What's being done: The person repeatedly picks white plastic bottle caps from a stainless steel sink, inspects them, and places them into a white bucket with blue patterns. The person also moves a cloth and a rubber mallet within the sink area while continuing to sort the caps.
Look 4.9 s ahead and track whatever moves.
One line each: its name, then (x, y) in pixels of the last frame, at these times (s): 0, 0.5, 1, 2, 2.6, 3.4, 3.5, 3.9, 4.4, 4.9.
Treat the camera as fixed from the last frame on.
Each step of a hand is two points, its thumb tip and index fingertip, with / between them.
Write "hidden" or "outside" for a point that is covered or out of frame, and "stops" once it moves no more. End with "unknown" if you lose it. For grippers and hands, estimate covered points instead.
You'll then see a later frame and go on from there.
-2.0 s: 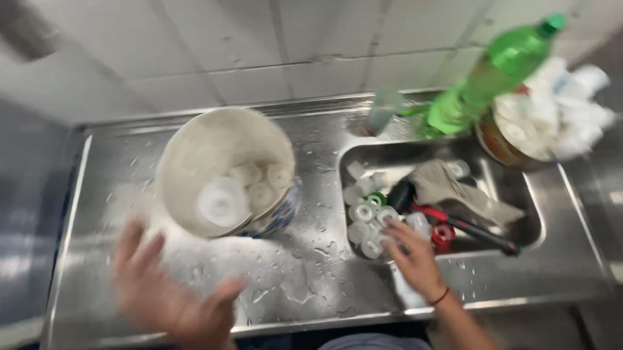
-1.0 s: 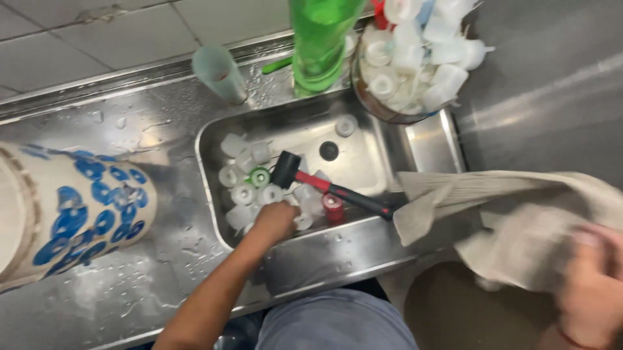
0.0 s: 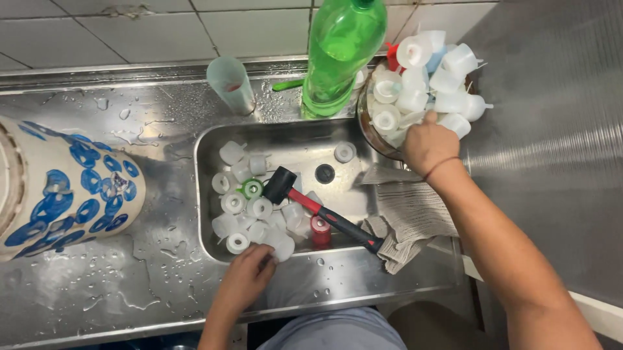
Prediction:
white plastic cap: (279, 245) (262, 254) (186, 286) hidden hidden hidden hidden hidden hidden hidden
white plastic cap: hidden hidden hidden (244, 237) (259, 218) (273, 227) (271, 229) (262, 235) (265, 253) (210, 272)
left hand: (274, 263)/(274, 256) (256, 236)/(273, 251) (198, 268)/(208, 286) (239, 236)/(241, 222) (250, 235)/(252, 226) (264, 243)/(265, 236) (262, 246)/(262, 237) (255, 251)/(255, 243) (243, 231)/(273, 247) (198, 255)/(217, 273)
right hand: (415, 141)/(416, 139) (267, 268)/(267, 260) (170, 299)/(172, 267) (250, 315)/(248, 304) (420, 138)/(422, 133) (413, 123)/(410, 121) (416, 124)/(407, 117) (423, 132)/(415, 115) (271, 272)/(271, 266) (178, 297)/(178, 262)

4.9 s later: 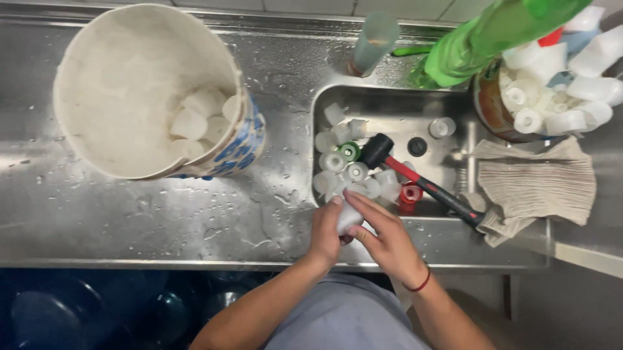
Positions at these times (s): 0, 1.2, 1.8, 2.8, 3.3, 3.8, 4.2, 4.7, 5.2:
white plastic cap: (357, 172) (359, 174) (373, 180) (400, 214) (328, 244) (185, 96) hidden hidden hidden
left hand: (340, 198)/(353, 218) (361, 189)/(362, 188) (374, 176)/(377, 170) (397, 202)/(399, 210) (328, 235)/(330, 237) (148, 177)/(136, 149) (384, 202)/(372, 187) (429, 198)/(422, 187) (364, 185)/(356, 175)
right hand: (347, 228)/(346, 198) (398, 269)/(394, 254) (539, 105)/(540, 99) (405, 226)/(422, 206) (333, 251)/(329, 223) (406, 223)/(413, 204) (560, 109)/(556, 94) (537, 105)/(535, 109) (549, 108)/(552, 95)

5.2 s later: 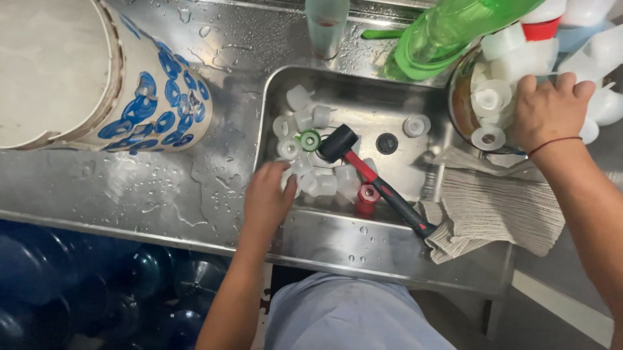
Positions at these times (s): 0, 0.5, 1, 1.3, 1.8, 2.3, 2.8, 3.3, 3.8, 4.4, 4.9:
white plastic cap: (290, 182) (290, 170) (303, 171) (297, 186) (300, 205) (246, 211) (197, 211) (158, 220) outside hidden hidden
white plastic cap: hidden hidden hidden hidden hidden hidden hidden (238, 150) (238, 150) (283, 151) (297, 156)
left hand: (294, 178)/(289, 166) (279, 165)/(282, 163) (296, 184)/(297, 178) (289, 199)/(296, 188) (297, 183)/(310, 205) (259, 193)/(261, 209) (189, 194)/(204, 212) (144, 212)/(174, 222) outside (275, 158)/(281, 162) (292, 175)/(292, 168)
right hand: (528, 117)/(533, 101) (523, 101)/(523, 102) (527, 90)/(527, 93) (521, 127)/(528, 111) (304, 224)/(304, 207) (229, 223)/(231, 186) (204, 216)/(192, 195) (161, 229)/(161, 196) (256, 254)/(260, 232) (381, 255)/(382, 235) (518, 117)/(521, 105)

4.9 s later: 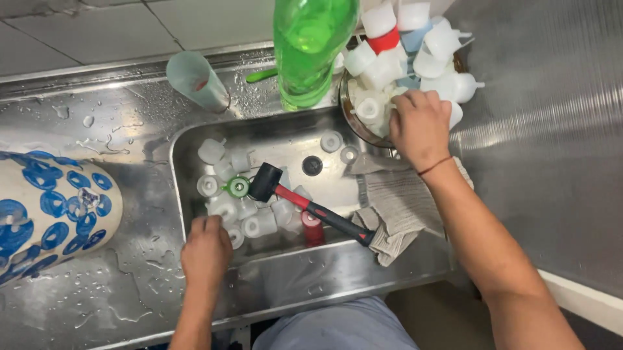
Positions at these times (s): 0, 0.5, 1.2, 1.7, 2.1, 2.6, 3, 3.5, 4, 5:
white plastic cap: (223, 209) (268, 231) (257, 243) (250, 245) (253, 245) (251, 248) (251, 249) (250, 250) (249, 252) (265, 246)
bunch of white plastic caps: (437, 49) (437, 52) (430, 95) hidden hidden hidden hidden hidden hidden hidden
white cap with blue center: hidden hidden hidden (428, 92) (428, 92) (428, 92) (428, 92) (425, 99) (342, 175) (327, 173)
left hand: (221, 231)/(220, 224) (261, 244)/(260, 242) (247, 255)/(246, 255) (242, 257)/(242, 255) (245, 258)/(244, 258) (244, 262)/(242, 260) (243, 262)/(241, 262) (243, 265)/(240, 265) (242, 262)/(237, 263) (258, 259)/(255, 260)
right hand: (395, 115)/(393, 105) (420, 90)/(451, 14) (398, 127)/(423, 90) (362, 188)/(335, 164) (411, 118)/(415, 102) (425, 127)/(429, 103) (419, 146)/(423, 107) (430, 139)/(419, 114) (371, 199)/(351, 185) (443, 98)/(455, 70)

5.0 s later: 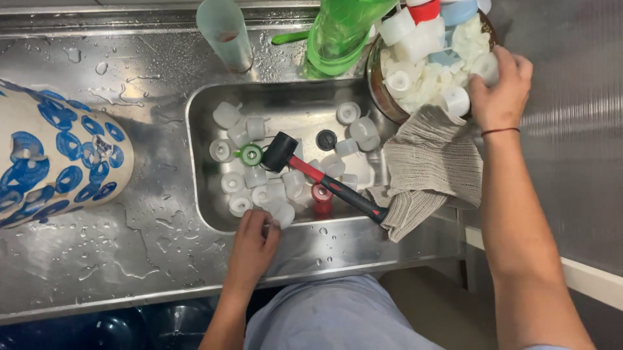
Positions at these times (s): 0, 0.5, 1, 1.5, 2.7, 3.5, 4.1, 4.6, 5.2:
white plastic cap: (280, 214) (274, 219) (260, 218) (258, 217) (259, 223) (265, 227) (248, 241) (242, 221) (228, 235)
white plastic cap with tab: (486, 68) (484, 94) (489, 98) (377, 122) hidden hidden hidden hidden hidden
white plastic cap: (454, 101) (442, 103) (444, 97) (349, 137) hidden hidden hidden hidden hidden
pair of white plastic caps: (411, 35) (411, 35) (411, 35) (411, 35) (439, 59) (312, 132) hidden hidden hidden
left hand: (275, 224)/(271, 226) (268, 233)/(265, 232) (254, 232)/(248, 232) (253, 226)/(249, 225) (253, 235)/(248, 238) (261, 238)/(255, 237) (232, 242)/(243, 251) (221, 201)/(250, 215) (228, 214)/(235, 234)
right hand: (478, 78)/(495, 48) (419, 116)/(456, 99) (435, 104)/(463, 99) (345, 154)/(358, 125) (421, 73)/(458, 35) (316, 137)/(318, 128) (313, 123)/(321, 118) (273, 217)/(266, 203) (217, 255)/(247, 210)

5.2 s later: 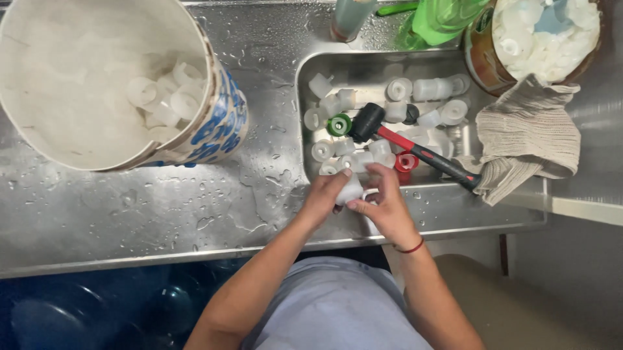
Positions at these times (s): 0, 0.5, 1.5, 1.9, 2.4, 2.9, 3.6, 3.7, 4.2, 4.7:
red and black rubber mallet: (414, 148) (414, 148) (414, 148) (424, 147) (425, 142) stops
white plastic cap: (349, 189) (294, 213) hidden hidden hidden hidden hidden hidden hidden hidden
white plastic cap: hidden hidden (392, 106) (444, 124) (403, 120) (409, 110) stops
cluster of translucent caps: (516, 31) (516, 31) (516, 31) (516, 31) (516, 31) (518, 35) (451, 152) (433, 177) (437, 180) (391, 193)
left hand: (352, 168)/(353, 189) (293, 203)/(293, 201) (414, 115)/(391, 100) (440, 137)/(442, 113) (406, 133)/(400, 117) (412, 130)/(409, 118) (472, 151)/(448, 108) (445, 159)/(439, 137) (472, 184)/(472, 148) (375, 160)/(418, 177)
right hand: (348, 203)/(370, 165) (303, 211)/(310, 166) (492, 213)/(485, 202) (507, 168)/(501, 155) (484, 170)/(476, 156) (551, 46)/(558, 30) (478, 146)/(481, 142) (460, 173)/(463, 165) (456, 162)/(438, 153) (451, 175)/(439, 172)

